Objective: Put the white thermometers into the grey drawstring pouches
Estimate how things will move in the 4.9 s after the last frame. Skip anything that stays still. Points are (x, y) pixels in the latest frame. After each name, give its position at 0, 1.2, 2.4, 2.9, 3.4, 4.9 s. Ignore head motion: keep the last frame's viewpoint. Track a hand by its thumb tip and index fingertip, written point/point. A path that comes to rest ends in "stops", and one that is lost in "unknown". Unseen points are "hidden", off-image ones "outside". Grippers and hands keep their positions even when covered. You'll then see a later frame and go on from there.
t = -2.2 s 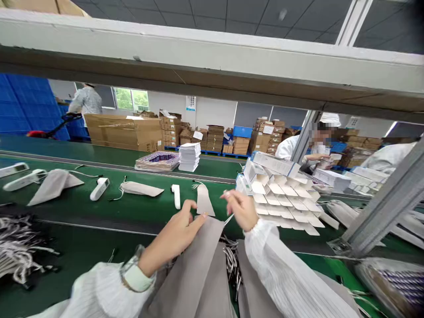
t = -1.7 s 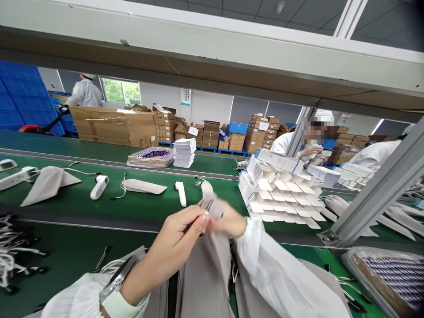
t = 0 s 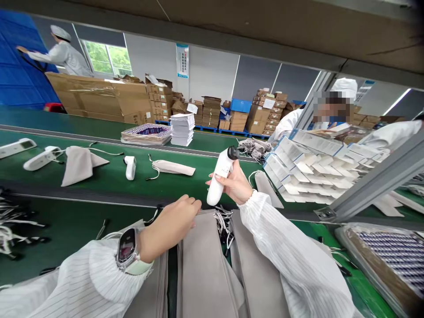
white thermometer: (130, 167) (130, 167) (130, 167) (130, 167) (130, 167) (204, 170)
grey drawstring pouch: (202, 265) (209, 241) (340, 196) stops
grey drawstring pouch: hidden hidden (206, 275) (206, 275) (206, 275) (192, 244)
left hand: (189, 220)/(194, 218) (206, 206)/(189, 225) (208, 217)/(204, 215) (207, 217)/(204, 213) (206, 217)/(203, 213) (195, 188)/(195, 191)
right hand: (216, 176)/(224, 156) (226, 172)/(227, 182) (241, 165)/(232, 160) unknown

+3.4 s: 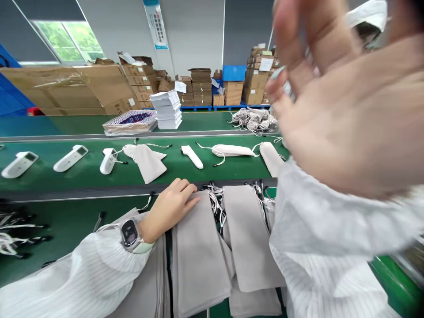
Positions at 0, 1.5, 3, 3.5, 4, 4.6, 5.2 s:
white thermometer: (192, 156) (176, 148) hidden hidden hidden hidden hidden
white thermometer: (108, 160) (108, 160) (108, 160) (172, 155) (163, 134) hidden hidden
grey drawstring pouch: (201, 250) (151, 232) (215, 151) (290, 156) stops
grey drawstring pouch: hidden hidden (194, 245) (194, 245) (190, 241) (141, 233) (182, 218)
left hand: (197, 197)/(195, 194) (174, 169)/(176, 172) (178, 200)/(183, 201) (173, 205)/(178, 205) (173, 174)/(172, 186) (163, 163)/(168, 169) (137, 164)/(142, 192)

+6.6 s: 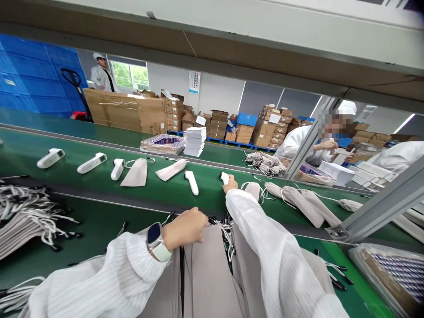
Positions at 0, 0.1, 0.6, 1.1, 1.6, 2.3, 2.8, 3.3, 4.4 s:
white thermometer: (225, 178) (228, 180) (240, 179) hidden hidden hidden hidden hidden hidden
white thermometer: (192, 182) (192, 182) (192, 182) (192, 182) (192, 182) (232, 185) (233, 173) (225, 187) hidden
grey drawstring pouch: (212, 272) (212, 272) (236, 264) (197, 238) (206, 231) (343, 204) stops
grey drawstring pouch: hidden hidden hidden (227, 287) (227, 287) (227, 287) (231, 262) (225, 261) (211, 245)
left hand: (202, 235)/(200, 232) (210, 229)/(207, 232) (223, 216)/(215, 223) (213, 193)/(209, 198) (216, 195)/(218, 197) (206, 219)/(209, 224) (220, 219)/(215, 223) (223, 208)/(219, 212) (212, 189)/(211, 206)
right hand: (222, 183)/(226, 174) (228, 179)/(233, 171) (240, 169)/(251, 155) (227, 182)/(223, 192) (211, 206)/(211, 187) (235, 193)/(237, 183) (234, 182)/(241, 162) (229, 184)/(226, 173) (205, 233)/(197, 211)

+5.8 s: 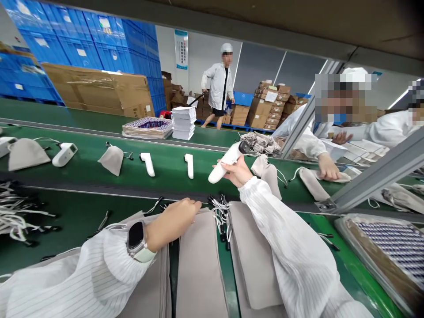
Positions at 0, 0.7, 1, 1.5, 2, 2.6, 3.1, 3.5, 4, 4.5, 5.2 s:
white thermometer: (225, 163) (201, 183) hidden hidden hidden hidden hidden hidden hidden hidden hidden
white thermometer: (189, 165) (189, 165) (189, 165) (189, 165) (189, 165) (242, 162) (258, 162) (238, 185) hidden hidden hidden
grey drawstring pouch: (200, 263) (182, 250) (167, 262) (202, 228) (272, 170) (344, 184) stops
grey drawstring pouch: (254, 254) (254, 254) (254, 254) (254, 254) (254, 254) (254, 254) (256, 251) (242, 249) (237, 223) (225, 229) (269, 170)
left hand: (191, 216)/(195, 219) (195, 182)/(194, 190) (195, 180)/(196, 187) (193, 178)/(194, 193) (241, 219)/(243, 217) (230, 214)/(239, 208) (232, 200)/(230, 208) (225, 187)/(222, 195) (227, 182)/(214, 203) (209, 161)/(215, 177) unknown
right hand: (221, 164)/(232, 147) (203, 174)/(206, 185) (198, 180)/(210, 198) (213, 182)/(203, 180) (257, 165)/(266, 158) (238, 165)/(242, 154) (247, 142)/(250, 132) (226, 163)/(224, 187) (245, 153)/(247, 163) (211, 194)/(208, 175) (263, 169)/(271, 159)

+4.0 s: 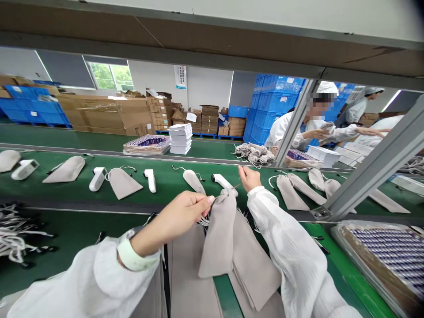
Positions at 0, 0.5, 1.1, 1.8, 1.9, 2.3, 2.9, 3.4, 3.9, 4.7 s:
white thermometer: (223, 183) (223, 183) (223, 183) (235, 174) (227, 179) (216, 188) (214, 194) hidden hidden hidden
grey drawstring pouch: (219, 234) (192, 238) (261, 180) (282, 192) stops
grey drawstring pouch: (253, 263) (253, 263) (253, 263) (253, 263) (253, 263) (253, 263) (227, 252) (217, 255) (230, 240) (265, 177)
left hand: (212, 196)/(200, 216) (191, 177)/(199, 191) unknown
right hand: (235, 165)/(238, 174) (196, 207)/(195, 189) (257, 179)/(264, 168) (238, 167)/(242, 154) (232, 172)/(234, 158) (223, 181)/(224, 166) (217, 186)/(215, 188) (217, 183)/(222, 190) (219, 191)/(214, 195) (250, 183)/(254, 172)

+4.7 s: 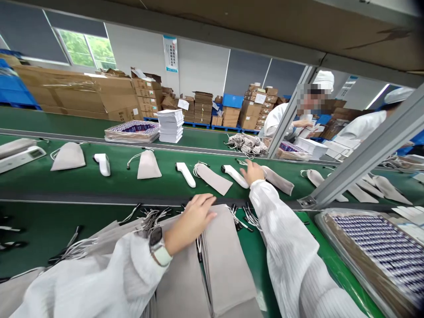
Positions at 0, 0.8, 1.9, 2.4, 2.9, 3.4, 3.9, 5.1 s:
white thermometer: (235, 176) (218, 178) hidden hidden hidden hidden hidden hidden
white thermometer: (186, 174) (186, 174) hidden (231, 175) (234, 157) (218, 170) hidden hidden
grey drawstring pouch: (257, 168) (300, 181) (300, 181) (300, 181) (300, 181) (300, 181) (300, 181) hidden
grey drawstring pouch: (227, 261) (233, 257) (215, 172) (215, 177) stops
grey drawstring pouch: hidden hidden (228, 254) (228, 254) (228, 254) (230, 255) (202, 242) (241, 184)
left hand: (217, 215)/(220, 210) (214, 207)/(212, 215) (220, 213)/(225, 201) (223, 228)/(220, 233) (208, 215)/(208, 210) (209, 211)/(207, 217) (202, 186)/(200, 190) unknown
right hand: (242, 174)/(246, 163) (216, 175)/(219, 156) (214, 172)/(214, 166) (232, 175)/(230, 167) (230, 159)/(244, 147) (217, 171)/(229, 148) (207, 174)/(209, 192) (236, 175)/(240, 163)

